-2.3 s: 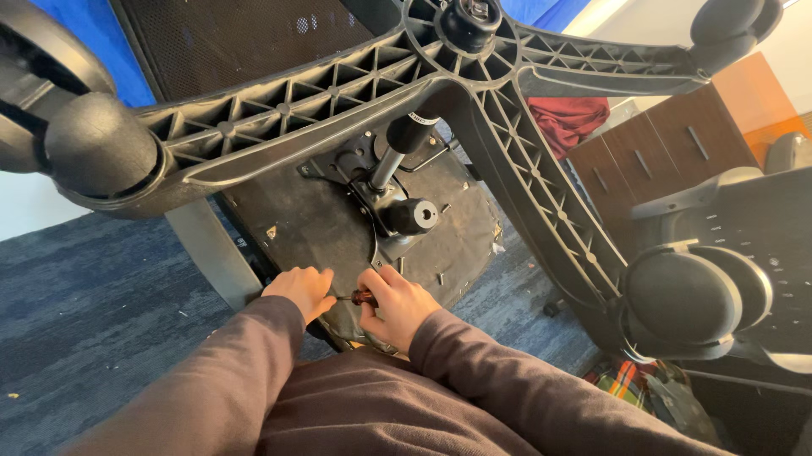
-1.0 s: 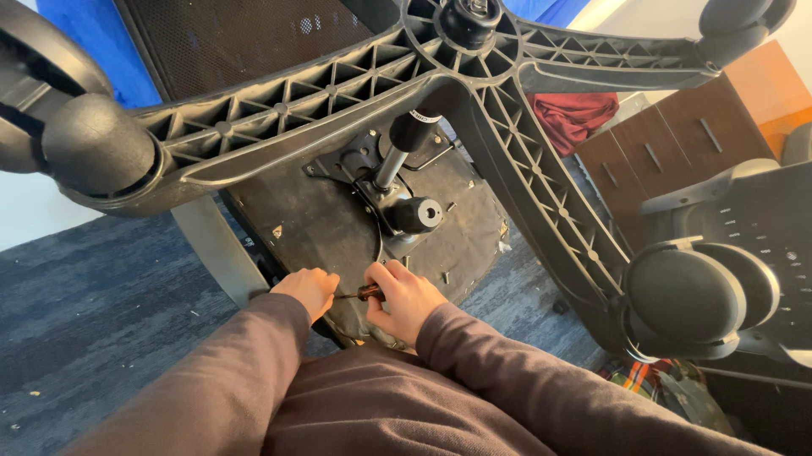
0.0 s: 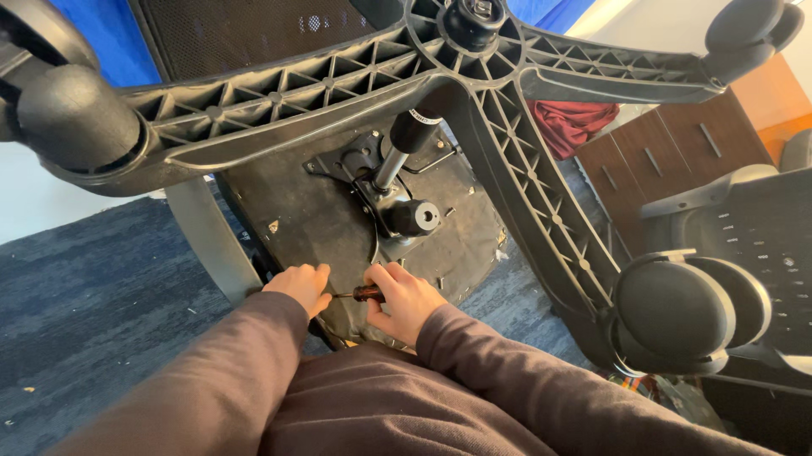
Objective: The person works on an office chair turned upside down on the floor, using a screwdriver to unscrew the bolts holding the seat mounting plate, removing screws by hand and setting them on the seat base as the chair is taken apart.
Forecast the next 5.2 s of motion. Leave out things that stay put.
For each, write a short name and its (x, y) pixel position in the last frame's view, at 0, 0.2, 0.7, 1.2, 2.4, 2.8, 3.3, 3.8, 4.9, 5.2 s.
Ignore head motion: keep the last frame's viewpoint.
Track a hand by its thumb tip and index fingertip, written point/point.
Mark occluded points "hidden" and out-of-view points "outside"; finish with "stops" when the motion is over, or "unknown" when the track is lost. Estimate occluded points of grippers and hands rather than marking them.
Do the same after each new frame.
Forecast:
black office chair: (384, 190) (383, 189) (377, 197) (377, 197) (392, 204) (387, 207) (371, 197) (359, 221) (320, 237) (304, 254)
red and black screwdriver: (363, 294) (360, 294) (356, 301) (379, 303) (411, 308) (422, 308) (397, 299) (370, 308) (392, 328) (316, 355)
metal screw: hidden hidden hidden (340, 307) (401, 234) stops
left hand: (326, 297)/(318, 282) (326, 292)/(319, 289) (296, 304)/(308, 293) (342, 311)/(339, 304) (269, 317)/(274, 312) (300, 347)/(312, 334) (341, 332)/(341, 324) (345, 325)/(360, 305) (274, 388)/(285, 347) (259, 399)/(270, 363)
right hand: (373, 305)/(370, 284) (371, 306)/(367, 285) (367, 313)/(365, 293) (387, 311)/(391, 294) (417, 317)/(416, 299) (424, 319)/(422, 303) (406, 309)/(402, 294) (375, 320)/(378, 303) (403, 325)/(404, 296) (323, 359)/(330, 338)

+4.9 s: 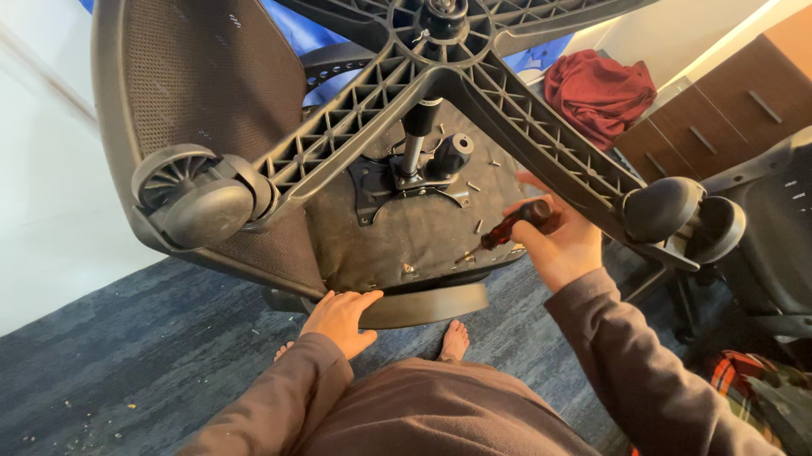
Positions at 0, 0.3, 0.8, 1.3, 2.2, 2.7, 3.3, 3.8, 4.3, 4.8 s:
black office chair: (409, 175) (393, 195) (373, 192) (354, 143) (352, 142) (365, 143) (374, 144) (379, 150) (380, 160) (376, 159)
red and black screwdriver: (504, 232) (421, 276) (385, 293) (339, 209) (350, 200) (377, 204) (384, 203) (388, 209) (388, 244) (376, 244)
left hand: (372, 332)/(379, 292) (357, 346)/(364, 311) (349, 327)/(346, 304) (334, 293)/(331, 261) (323, 244)/(327, 236) (356, 250)/(373, 236) (359, 255)/(379, 240) (348, 256)/(355, 255) (345, 273)/(353, 278) (348, 270)/(355, 276)
right hand: (516, 226)/(515, 194) (428, 280)/(433, 258) (388, 301)/(379, 289) (341, 210)/(342, 195) (355, 201)/(360, 190) (383, 208)/(385, 196) (390, 210)/(388, 193) (390, 217)/(390, 199) (394, 250)/(384, 240) (389, 255)/(376, 238)

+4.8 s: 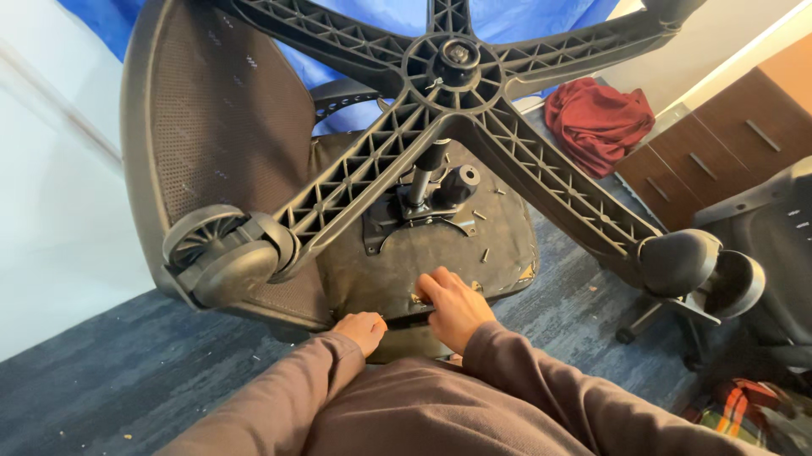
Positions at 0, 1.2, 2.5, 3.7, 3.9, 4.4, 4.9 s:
black office chair: (416, 203) (429, 206) (443, 197) (461, 204) (469, 200) (467, 195) (449, 195)
red and black screwdriver: (425, 298) (433, 286) (456, 270) (466, 271) (479, 268) (473, 271) (438, 280)
left hand: (387, 318)/(392, 324) (385, 324)/(386, 332) (400, 318)/(398, 317) (422, 345)/(410, 314) (435, 344)/(424, 312) (427, 336)/(417, 306) (446, 305)/(427, 287)
right hand: (438, 309)/(426, 291) (433, 292)/(431, 277) (459, 271)/(449, 259) (470, 275)/(464, 265) (488, 265)/(478, 263) (480, 275)/(470, 266) (441, 283)/(430, 274)

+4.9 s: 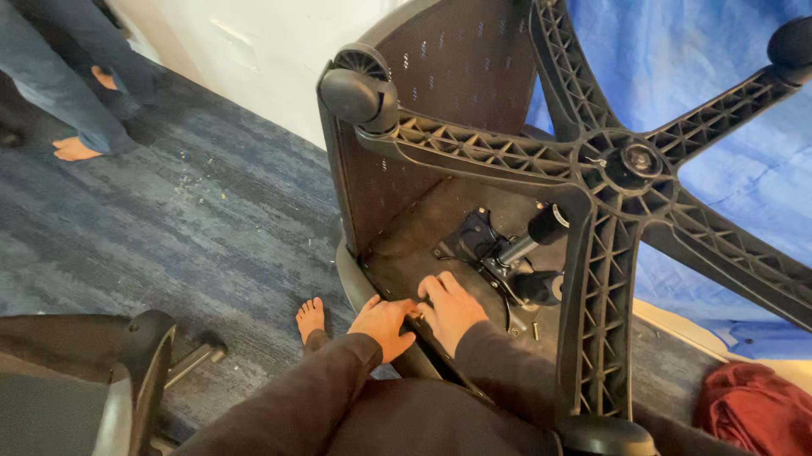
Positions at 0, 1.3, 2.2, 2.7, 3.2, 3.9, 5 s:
black office chair: (502, 260) (487, 273) stops
red and black screwdriver: (422, 305) (416, 318) (414, 324) (417, 318) (426, 314) (421, 309) (413, 317)
right hand: (422, 310)/(423, 295) (414, 326)/(419, 312) (411, 332)/(414, 319) (417, 328)/(425, 314) (424, 322)/(428, 308) (417, 321)/(425, 306) (415, 328)/(422, 312)

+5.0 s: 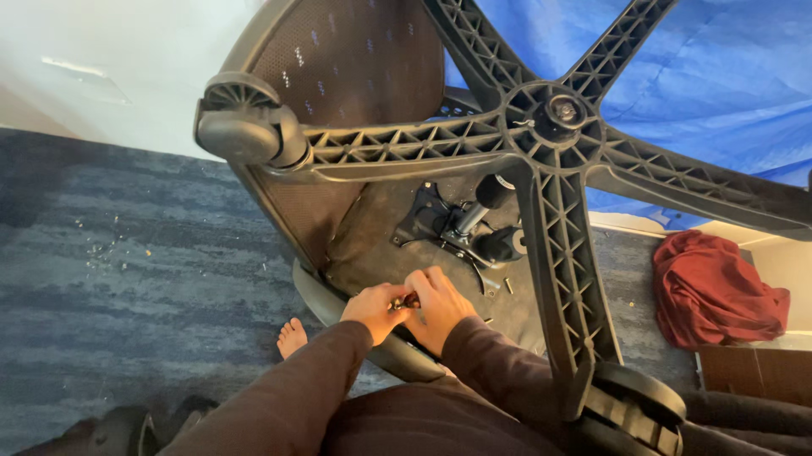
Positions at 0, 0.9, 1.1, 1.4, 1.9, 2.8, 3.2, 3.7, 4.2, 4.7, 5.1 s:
left hand: (405, 309)/(411, 295) (401, 309)/(402, 295) (400, 313)/(396, 305) (395, 307)/(399, 291) (396, 310)/(397, 301) (399, 310)/(395, 294) (406, 310)/(402, 298) (404, 317)/(399, 311) (390, 315)/(384, 311) (376, 323)/(365, 329) (377, 316)/(358, 324)
right hand: (413, 310)/(414, 293) (397, 307)/(401, 292) (393, 313)/(391, 295) (395, 300)/(390, 279) (393, 305)/(387, 290) (395, 309)/(387, 300) (400, 297)/(397, 288) (396, 311)/(392, 305) (401, 304)/(403, 276) (403, 308)/(399, 296) (409, 308)/(397, 293)

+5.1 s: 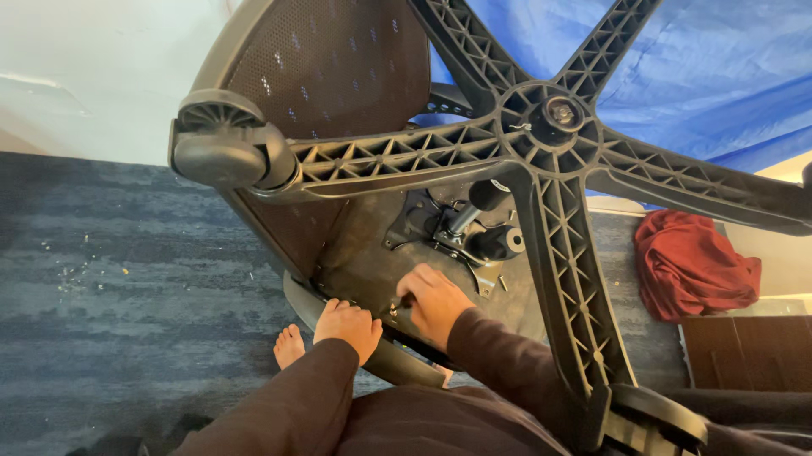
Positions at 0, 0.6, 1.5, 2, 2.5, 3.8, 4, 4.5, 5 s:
red and black screwdriver: (407, 299) (410, 304) (409, 307) (438, 310) (431, 301) (420, 294) stops
left hand: (379, 319)/(360, 327) (379, 322)/(359, 334) (369, 321)/(376, 318) (381, 323)/(397, 306) (401, 320)/(403, 316) (394, 317)/(392, 318) (395, 323)/(396, 314) stops
right hand: (415, 310)/(401, 296) (419, 312)/(414, 297) (426, 318)/(418, 312) (442, 322)/(436, 313) (433, 306)/(434, 294) (420, 299)/(417, 284) stops

